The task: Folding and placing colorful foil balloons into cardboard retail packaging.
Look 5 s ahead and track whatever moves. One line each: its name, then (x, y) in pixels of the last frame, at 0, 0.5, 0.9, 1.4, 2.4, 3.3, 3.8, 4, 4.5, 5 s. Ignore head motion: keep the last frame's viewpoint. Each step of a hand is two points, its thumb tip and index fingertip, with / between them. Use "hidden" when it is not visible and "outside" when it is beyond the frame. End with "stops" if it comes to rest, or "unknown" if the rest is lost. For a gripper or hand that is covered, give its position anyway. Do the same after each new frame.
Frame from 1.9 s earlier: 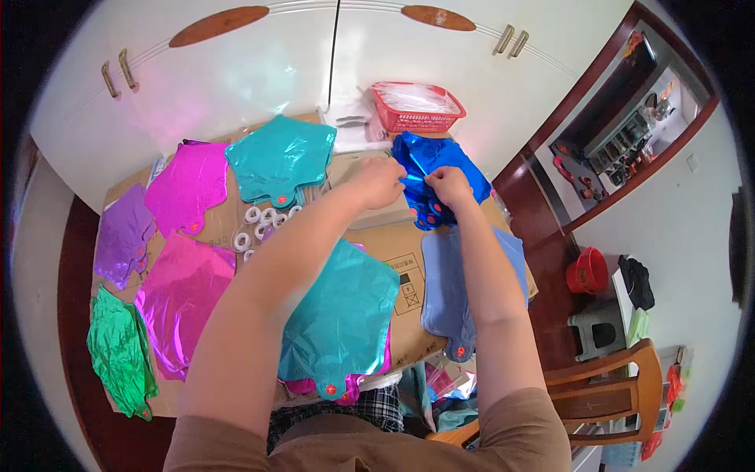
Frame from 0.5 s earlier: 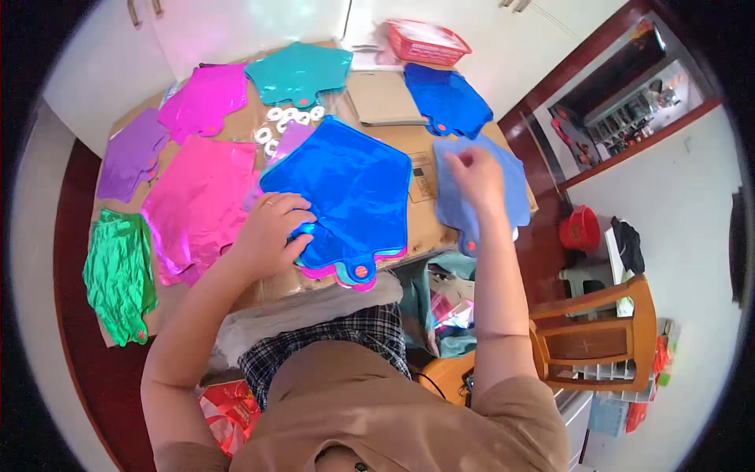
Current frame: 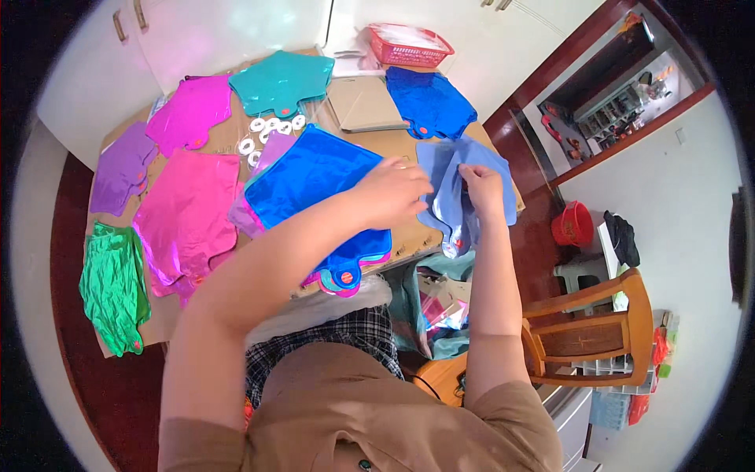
dark blue foil star balloon: (316, 183) (316, 183) (316, 183) (252, 229) (250, 252) (253, 245) (256, 252) (257, 253) hidden hidden
light blue foil star balloon: (465, 192) (491, 180) (321, 216) (315, 225) (321, 252) (325, 252) (319, 256) (320, 257) (328, 253) (333, 250)
stack of multicolored foil balloons: (316, 206) (316, 206) (316, 206) (315, 224) (321, 251) (326, 251) (323, 253) (324, 254) (332, 250) (336, 248)
left hand: (422, 207)/(427, 193) (330, 156)/(343, 143) (331, 314)/(333, 308) (347, 278)/(359, 281) (348, 307)/(356, 313) (347, 311)/(358, 313) (362, 310)/(373, 318) stops
right hand: (462, 165)/(462, 170) (457, 150)/(451, 151) (297, 201)/(305, 194) (349, 190)/(352, 165) (350, 209)/(355, 179) (348, 199)/(344, 183) (279, 171)/(309, 157) (288, 167)/(314, 155) (309, 158)/(325, 151) (318, 159)/(332, 154)

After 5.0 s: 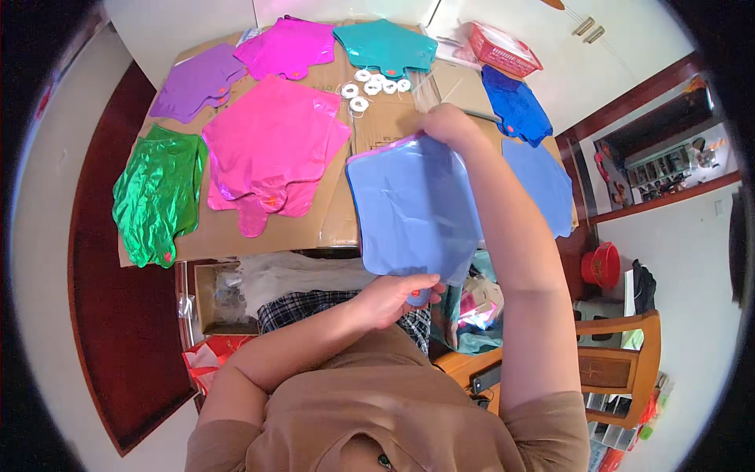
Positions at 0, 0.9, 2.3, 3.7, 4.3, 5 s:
right hand: (417, 124)/(426, 125) (421, 143)/(418, 138) (419, 126)/(430, 123) (420, 130)/(426, 133) (416, 121)/(424, 123) (431, 139)/(421, 132)

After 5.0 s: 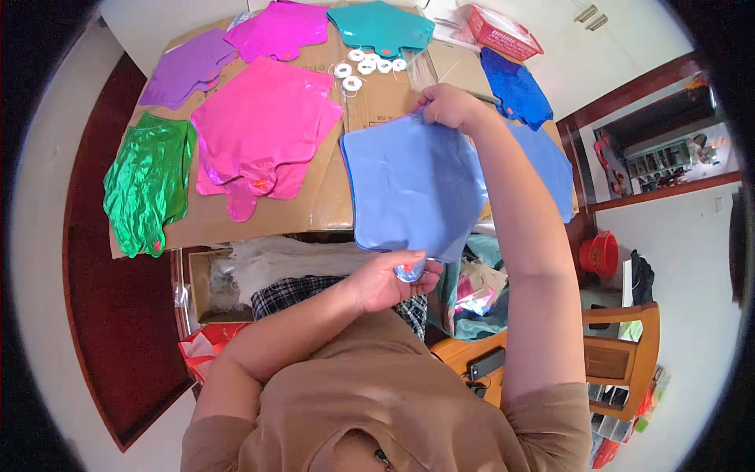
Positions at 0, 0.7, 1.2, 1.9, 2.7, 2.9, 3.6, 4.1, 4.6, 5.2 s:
light blue foil star balloon: (413, 189) (411, 187) (412, 182) (408, 183) (410, 170) (413, 185) (412, 176) (437, 185) (438, 188) (436, 192)
stack of multicolored foil balloons: (413, 189) (411, 187) (412, 182) (408, 183) (410, 170) (413, 181) (412, 172) (420, 176) (422, 180) (418, 183)
left hand: (417, 251)/(432, 262) (431, 247)/(434, 255) (425, 245)/(429, 256) (428, 246)/(430, 257) (426, 233)/(428, 244) (427, 232)/(430, 243) (428, 231)/(429, 240) (426, 229)/(427, 237) (425, 230)/(426, 238) (388, 172)/(389, 143)
right hand: (429, 119)/(418, 113) (420, 119)/(409, 111) (430, 108)/(418, 98) (405, 103)/(412, 103) (428, 91)/(421, 67) (379, 135)/(344, 128) (365, 146)/(356, 141) (418, 165)/(414, 156) (420, 171)/(416, 162) (416, 172)/(413, 165)

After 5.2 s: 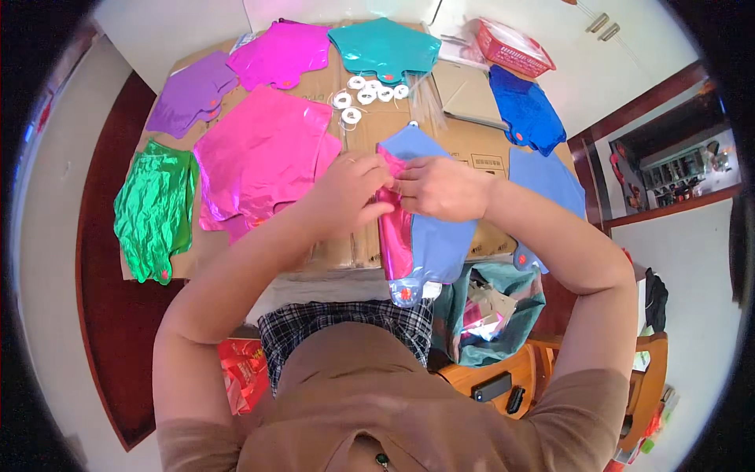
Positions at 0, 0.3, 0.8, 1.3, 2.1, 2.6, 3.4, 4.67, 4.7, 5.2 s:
light blue foil star balloon: (436, 230) (435, 228) (442, 215) (442, 216) (415, 144) (411, 142) stops
stack of multicolored foil balloons: (419, 221) (419, 219) (426, 216) (425, 217) (408, 212) (406, 208) (407, 204) (408, 213) stops
left hand: (387, 210)/(388, 179) (387, 246)/(394, 177) (386, 255)/(399, 177) (386, 255)/(398, 176) (382, 247)/(399, 171) (384, 248)/(399, 157) (382, 248)/(396, 171) (380, 259)/(405, 191) (380, 259)/(405, 191) (389, 239)/(400, 190)
right hand: (417, 208)/(415, 200) (429, 209)/(421, 198) (465, 269)/(441, 273) (460, 214)/(466, 205) (434, 195)/(438, 187) (405, 206)/(406, 191) (399, 220)/(393, 195) (452, 255)/(458, 229) (462, 226)/(466, 213) (413, 193)/(413, 191)

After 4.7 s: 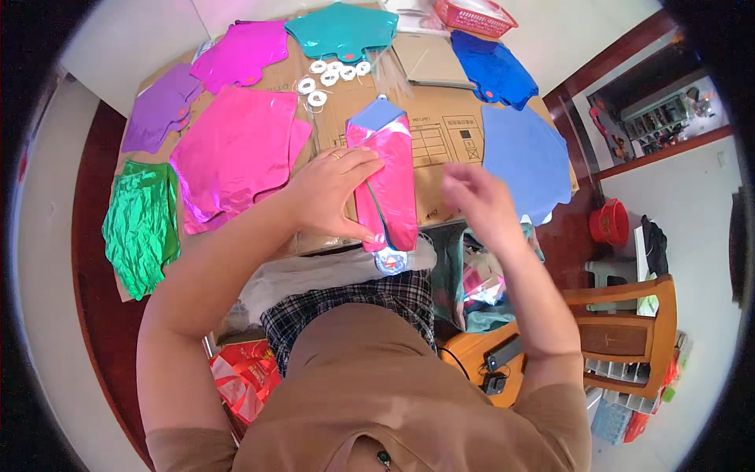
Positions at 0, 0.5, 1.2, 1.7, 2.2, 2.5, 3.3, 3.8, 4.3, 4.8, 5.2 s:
light blue foil star balloon: (377, 114) (375, 113) (404, 90) hidden hidden hidden hidden hidden hidden hidden hidden
stack of multicolored foil balloons: (386, 183) (386, 185) (398, 182) (411, 262) (408, 274) (395, 229) (427, 192) (390, 235) (400, 277) (389, 271) (417, 195)
left hand: (365, 234)/(379, 163) (370, 212)/(374, 162) (381, 197)/(390, 200) (387, 221)/(409, 214) (384, 233)/(403, 199) (379, 225)/(387, 211) (336, 192)/(341, 180) (376, 229)/(386, 222) (367, 242)/(390, 230) (369, 237)/(372, 235) (365, 212)/(381, 209)
right hand: (441, 187)/(445, 176) (389, 164)/(388, 163) (416, 204)/(404, 198) (449, 215)/(426, 197) (443, 217)/(445, 239) (445, 221)/(457, 145) (445, 219)/(434, 204) (424, 220)/(404, 217) (442, 249)/(422, 226) (444, 278)/(418, 237) (421, 227)/(417, 213)

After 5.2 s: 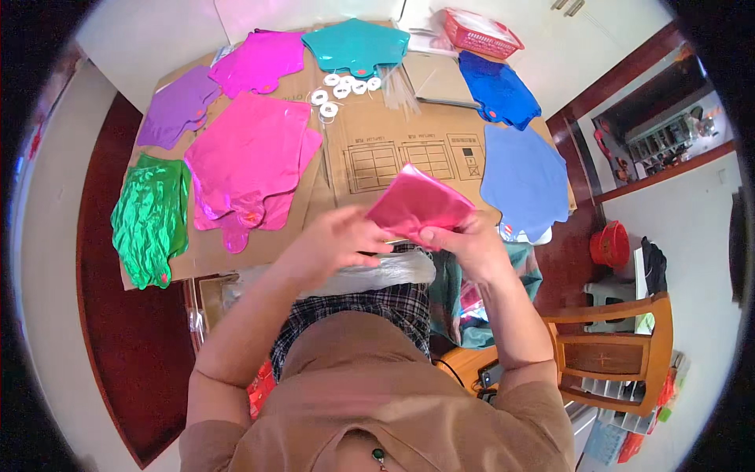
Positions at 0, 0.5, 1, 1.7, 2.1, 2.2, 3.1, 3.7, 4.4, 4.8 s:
stack of multicolored foil balloons: (419, 206) (411, 210) (517, 151) (525, 162) (525, 161) (528, 159) (383, 228) (363, 224) (368, 232) (367, 231)
cardboard packaging card: (439, 79) (439, 79) (439, 79) (441, 74) (449, 78) (453, 66) (378, 219) (367, 210) stops
left hand: (369, 220)/(384, 218) (394, 210)/(404, 214) (437, 107)/(434, 102) (434, 102)/(428, 102) (445, 93)/(436, 93) (454, 78)/(446, 81) (379, 280)/(378, 261) (379, 249)/(380, 241) stops
right hand: (421, 236)/(418, 224) (422, 227)/(416, 217) (519, 167)/(517, 156) (529, 182)/(527, 169) (529, 175)/(528, 168) (534, 173)/(532, 166) (395, 238)/(390, 230) (385, 267)/(357, 231) (375, 276)/(344, 223) (374, 284)/(341, 232)

